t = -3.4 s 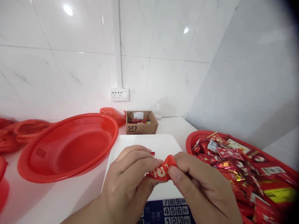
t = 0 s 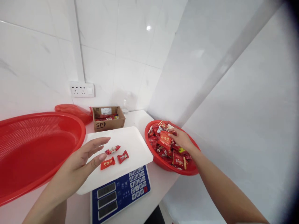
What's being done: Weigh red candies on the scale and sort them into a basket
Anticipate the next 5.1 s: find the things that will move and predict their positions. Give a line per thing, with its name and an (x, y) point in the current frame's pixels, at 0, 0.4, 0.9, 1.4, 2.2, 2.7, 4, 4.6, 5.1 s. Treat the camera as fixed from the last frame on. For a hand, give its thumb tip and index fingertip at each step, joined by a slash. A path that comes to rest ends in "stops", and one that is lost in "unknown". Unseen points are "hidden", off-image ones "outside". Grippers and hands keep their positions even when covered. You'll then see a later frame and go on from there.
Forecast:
slim white and red candy: (113, 150) (113, 150) (113, 150) (113, 150) (113, 150) (113, 150) (115, 146) (49, 139) (35, 150)
small dark red candy with white logo: (123, 157) (123, 157) (123, 157) (123, 157) (118, 160) (118, 157) (114, 157) (52, 130) (67, 144)
red and gold snack packet: hidden hidden (139, 145) (128, 150) stops
left hand: (105, 151)/(108, 140) (107, 149)/(107, 139) (106, 147)/(105, 138) (105, 147)/(105, 138) (113, 156)/(113, 146) (101, 171)/(105, 162) (123, 160)/(120, 151) (80, 134)/(65, 127) (134, 161)/(136, 144)

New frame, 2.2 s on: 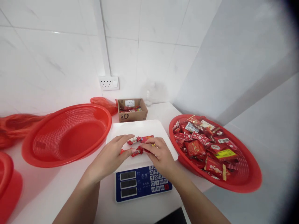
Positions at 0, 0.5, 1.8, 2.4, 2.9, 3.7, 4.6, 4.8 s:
orange-red candy with pale lettering: (123, 152) (125, 154) hidden hidden hidden hidden (71, 157) (71, 157)
slim white and red candy: (135, 141) (135, 141) (137, 137) (87, 125) (79, 132) stops
small dark red candy with white logo: (138, 151) (139, 149) (136, 147) (88, 118) (99, 130) stops
red and gold snack packet: (149, 141) (148, 142) (150, 141) (150, 141) (149, 141) (68, 146) stops
left hand: (133, 147)/(134, 137) (123, 158)/(127, 151) (143, 152)/(141, 143) (106, 123)/(95, 116) (155, 155)/(158, 138) (117, 134)/(113, 126) (135, 144)/(136, 139) (134, 144)/(136, 139)
right hand: (146, 148)/(137, 145) (157, 152)/(147, 147) (176, 179)/(172, 175) (177, 179)/(172, 176) (177, 177)/(170, 174) (176, 183)/(169, 181) (177, 141)/(176, 138) (182, 144)/(182, 143)

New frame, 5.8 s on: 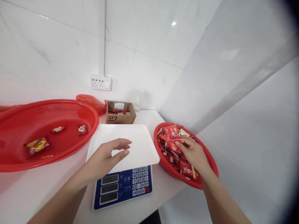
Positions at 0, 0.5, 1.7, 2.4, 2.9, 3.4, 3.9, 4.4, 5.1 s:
flat red sachet with dark emblem: (172, 134) (138, 137) hidden (133, 143) stops
large red packet with white print: (176, 147) (129, 148) (135, 149) (133, 160) (135, 159) (137, 152) (137, 154) (137, 159) (138, 161)
left hand: (128, 150)/(131, 144) (129, 145)/(130, 134) (131, 151)/(130, 144) (131, 154)/(130, 154) (130, 150)/(132, 153) (117, 142)/(130, 134) (133, 156)/(129, 134) (135, 159)/(135, 155) (136, 162)/(134, 160)
right hand: (175, 142)/(176, 146) (141, 150)/(138, 151) (139, 153)/(136, 151) (138, 161)/(133, 164) (140, 160)/(133, 160) (147, 159)/(140, 149) (155, 153)/(152, 141) (145, 159)/(142, 159) (140, 166)/(140, 160)

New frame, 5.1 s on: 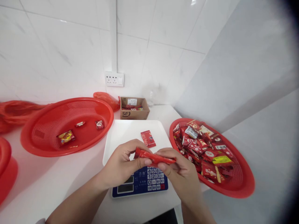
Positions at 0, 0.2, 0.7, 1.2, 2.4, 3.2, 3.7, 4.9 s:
flat red sachet with dark emblem: (148, 139) (148, 139) (148, 139) (148, 139) hidden (148, 139) (145, 147) (146, 148)
large red packet with white print: (154, 158) (153, 157) (155, 153) (155, 153) (143, 147) (131, 141) (133, 136) (133, 139)
left hand: (152, 159)/(150, 157) (152, 157)/(148, 156) (154, 157)/(157, 156) (154, 157)/(156, 153) (146, 145)/(145, 145) (129, 138)/(131, 133) (132, 144)/(136, 137) (140, 143)/(141, 136)
right hand: (156, 162)/(156, 157) (152, 162)/(151, 160) (158, 157)/(153, 151) (163, 156)/(155, 151) (154, 158)/(153, 142) (152, 146)/(150, 137) (153, 155)/(149, 150) (175, 152)/(173, 147)

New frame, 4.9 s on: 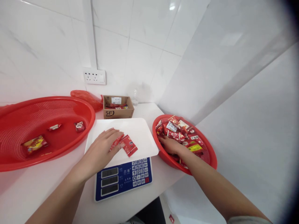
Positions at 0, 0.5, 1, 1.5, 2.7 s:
left hand: (123, 142)/(124, 135) (123, 142)/(125, 136) (123, 143)/(126, 137) (124, 144)/(126, 138) (125, 168)/(131, 149)
right hand: (158, 147)/(156, 142) (158, 146)/(158, 144) (156, 147)/(155, 144) (156, 147)/(155, 144) (133, 133)/(133, 126)

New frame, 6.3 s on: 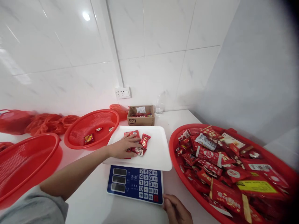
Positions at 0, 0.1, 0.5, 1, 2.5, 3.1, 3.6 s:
flat red sachet with dark emblem: (125, 156) (120, 158) (121, 154) (122, 150) (129, 149) stops
left hand: (136, 155)/(143, 147) (134, 157)/(141, 147) (139, 150)/(141, 136) (125, 152)/(129, 146) (127, 153)/(135, 150) (130, 154)/(134, 150) (130, 157)/(134, 151)

